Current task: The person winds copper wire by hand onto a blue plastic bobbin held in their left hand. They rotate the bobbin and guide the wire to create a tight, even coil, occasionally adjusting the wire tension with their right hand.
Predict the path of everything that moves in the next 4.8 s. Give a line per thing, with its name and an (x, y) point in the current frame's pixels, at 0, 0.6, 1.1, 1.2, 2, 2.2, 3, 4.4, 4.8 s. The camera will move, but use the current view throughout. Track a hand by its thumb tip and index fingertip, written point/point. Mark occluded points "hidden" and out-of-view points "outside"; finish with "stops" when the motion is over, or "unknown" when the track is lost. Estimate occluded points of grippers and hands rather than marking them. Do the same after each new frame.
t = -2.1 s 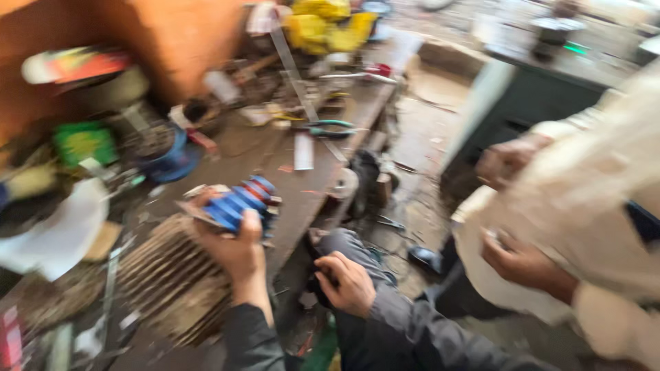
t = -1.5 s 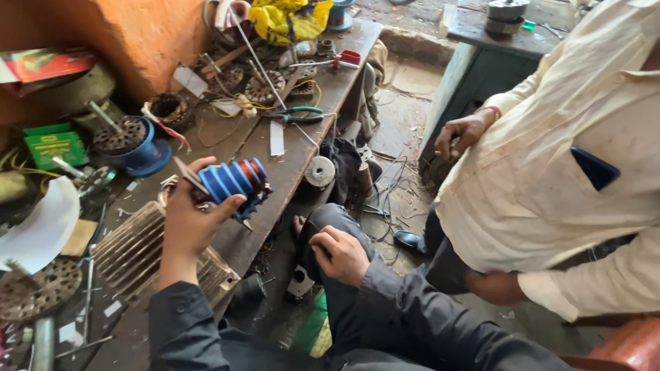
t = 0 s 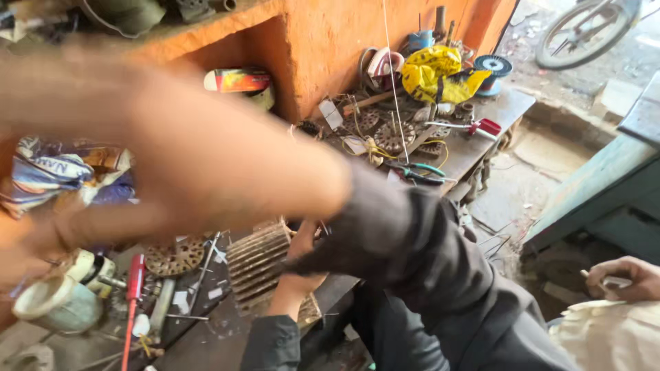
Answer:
blue stepped bobbin on metal bar: (377, 227) (366, 219) (376, 223) (374, 222) (364, 221) (366, 219) (373, 224) (363, 221) (365, 221)
thin copper wire strand: hidden hidden (386, 256) (396, 266) (391, 273) (395, 284) (400, 276) (383, 237) (376, 236)
left hand: (357, 235)/(342, 193) (372, 236)/(348, 192) (378, 242)/(365, 198) (376, 238)/(363, 196) (365, 238)/(354, 191) (368, 236)/(353, 191) (381, 245)/(359, 207) (371, 238)/(347, 209) (374, 240)/(350, 211)
right hand: (235, 136)/(224, 99) (426, 235)/(416, 203) (399, 269)/(399, 260) (403, 286)/(400, 275) (390, 237)/(384, 225) (394, 239)/(394, 230) (400, 243)/(404, 242) (394, 237)/(394, 234) (382, 238)/(386, 233)

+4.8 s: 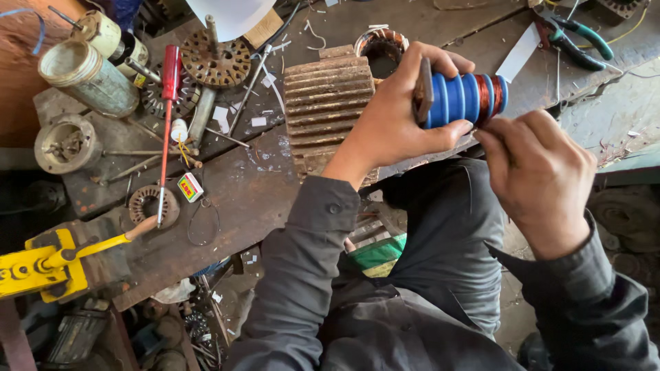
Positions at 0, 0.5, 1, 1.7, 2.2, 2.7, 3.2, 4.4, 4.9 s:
blue stepped bobbin on metal bar: (463, 100) (457, 93) (439, 114) (463, 118) (463, 108) (462, 94) (466, 88) (544, 100) (500, 82)
thin copper wire strand: (474, 129) (470, 123) (488, 198) (483, 202) (471, 197) (449, 176) (453, 153) hidden (472, 153)
left hand: (464, 132)/(444, 78) (459, 125)/(441, 72) (442, 135)/(427, 71) (449, 141)/(459, 83) (490, 131)/(456, 52) (488, 101)/(449, 34) (499, 89)/(449, 25) (575, 116)/(538, 43) (534, 90)/(486, 24)
right hand: (479, 132)/(490, 127) (482, 136)/(490, 124) (504, 124)/(488, 111) (501, 110)/(504, 100) (494, 104)/(490, 100) (468, 125)/(461, 120) (468, 121)/(464, 112) (538, 179)/(522, 157) (509, 145)/(474, 147)

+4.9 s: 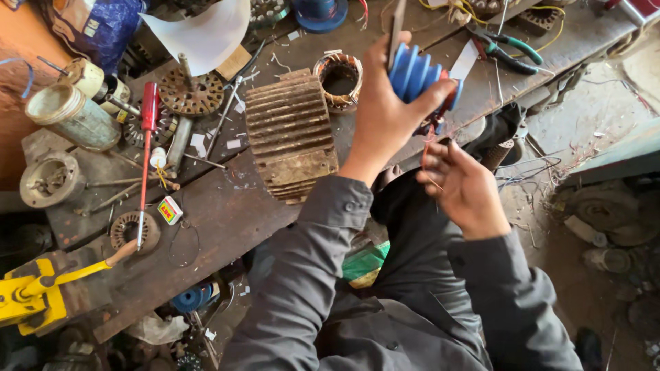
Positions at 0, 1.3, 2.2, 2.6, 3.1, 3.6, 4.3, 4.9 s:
blue stepped bobbin on metal bar: (421, 82) (432, 208) (437, 203) (433, 203) (439, 208) (501, 200) (466, 179) (446, 113)
thin copper wire strand: (428, 155) (414, 256) (415, 235) (402, 239) (418, 241) (439, 251) (477, 248) (444, 190)
left hand: (448, 87)/(400, 38) (373, 236)/(365, 227) (419, 233)/(416, 227) (390, 244)/(391, 241) (406, 246)/(405, 243) (418, 254)/(416, 252) (468, 217)/(438, 173) (436, 81)/(427, 88)
right hand: (456, 143)/(427, 148) (481, 207)/(477, 197) (480, 199)/(473, 180) (474, 198)/(469, 175) (458, 197)/(470, 183) (525, 179)/(548, 178) (478, 179)/(478, 154) (452, 183)/(421, 181)

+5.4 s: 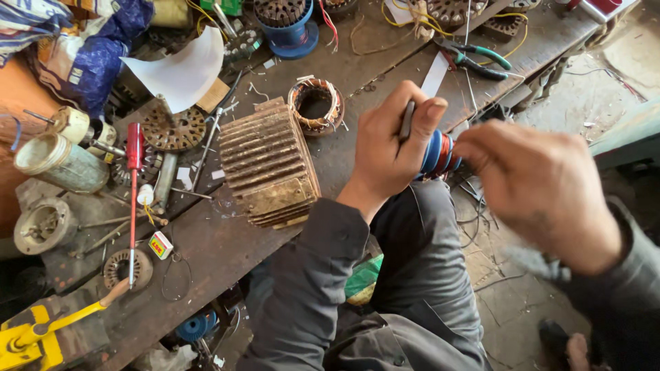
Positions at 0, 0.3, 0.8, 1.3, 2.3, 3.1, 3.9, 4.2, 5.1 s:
blue stepped bobbin on metal bar: (435, 154) (429, 158) (424, 158) (417, 158) (397, 139) (426, 124) (424, 126) (426, 134) (414, 121)
thin copper wire strand: (454, 150) (449, 123) (422, 110) (411, 107) (410, 175) (408, 185) (405, 206) (436, 46) (426, 150)
left hand: (440, 101)/(421, 115) (424, 110)/(414, 123) (421, 114)/(408, 125) (414, 121)/(408, 129) (374, 81)/(377, 109) (417, 42)/(413, 54) (407, 43)/(405, 67) (427, 57)/(417, 79) (405, 35)/(402, 66)
right hand: (465, 148)/(465, 147) (467, 102)/(463, 108) (425, 118)/(420, 118) (418, 113)/(412, 109) (415, 122)/(405, 126) (416, 147)/(421, 152) (426, 196)/(427, 189) (446, 75)/(443, 68) (424, 125)/(425, 133)

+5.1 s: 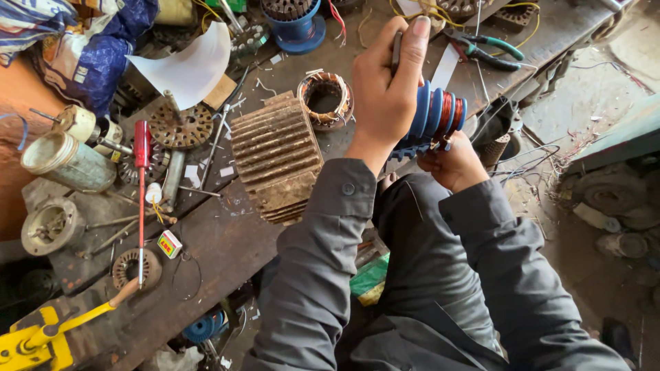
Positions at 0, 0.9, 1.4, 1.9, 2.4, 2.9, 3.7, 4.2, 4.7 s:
blue stepped bobbin on metal bar: (431, 116) (430, 102) (437, 95) (442, 94) (438, 94) (440, 95) (451, 90) (449, 95) (412, 103)
thin copper wire strand: (438, 147) (419, 146) (423, 149) (419, 148) (419, 149) (421, 152) (423, 153) (421, 157) (409, 170)
left hand: (423, 27)/(417, 60) (407, 9)/(404, 28) (416, 7)/(408, 40) (430, 6)/(420, 35) (419, 10)/(414, 36) (429, 15)/(421, 39) (458, 4)/(438, 39) (455, 16)/(436, 43) (385, 51)/(391, 68)
right hand: (431, 124)/(432, 132) (418, 145)/(410, 159) (419, 156)/(420, 140) (418, 159)/(422, 141) (417, 162)/(421, 143) (417, 163)/(421, 145) (420, 164)/(424, 146) (419, 166)/(423, 151) (413, 177)/(414, 161)

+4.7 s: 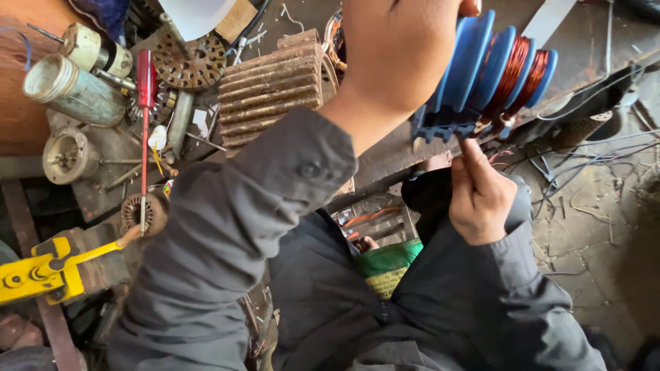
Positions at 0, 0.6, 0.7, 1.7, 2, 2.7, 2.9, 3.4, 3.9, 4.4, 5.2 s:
blue stepped bobbin on metal bar: (485, 74) (484, 55) (487, 57) (470, 107) (467, 85) (463, 125) (494, 119) (478, 84) (480, 105) (491, 94) (488, 115)
thin copper wire strand: (457, 149) (452, 150) (452, 150) (462, 142) (464, 140) (459, 163) (457, 172) (451, 198) hidden hidden hidden
left hand: outside/(464, 10) outside/(467, 11) outside/(470, 11) outside outside outside outside/(513, 23) outside outside/(508, 1) outside outside
right hand: (460, 159)/(466, 139) (456, 160)/(459, 139) (455, 159)/(459, 138) (505, 58)/(500, 33) (465, 147)/(456, 154) (532, 83)/(516, 78) (530, 32)/(526, 31) (472, 206)/(467, 195) (486, 98)/(484, 74) (570, 116)/(551, 100) (611, 51)/(595, 52)

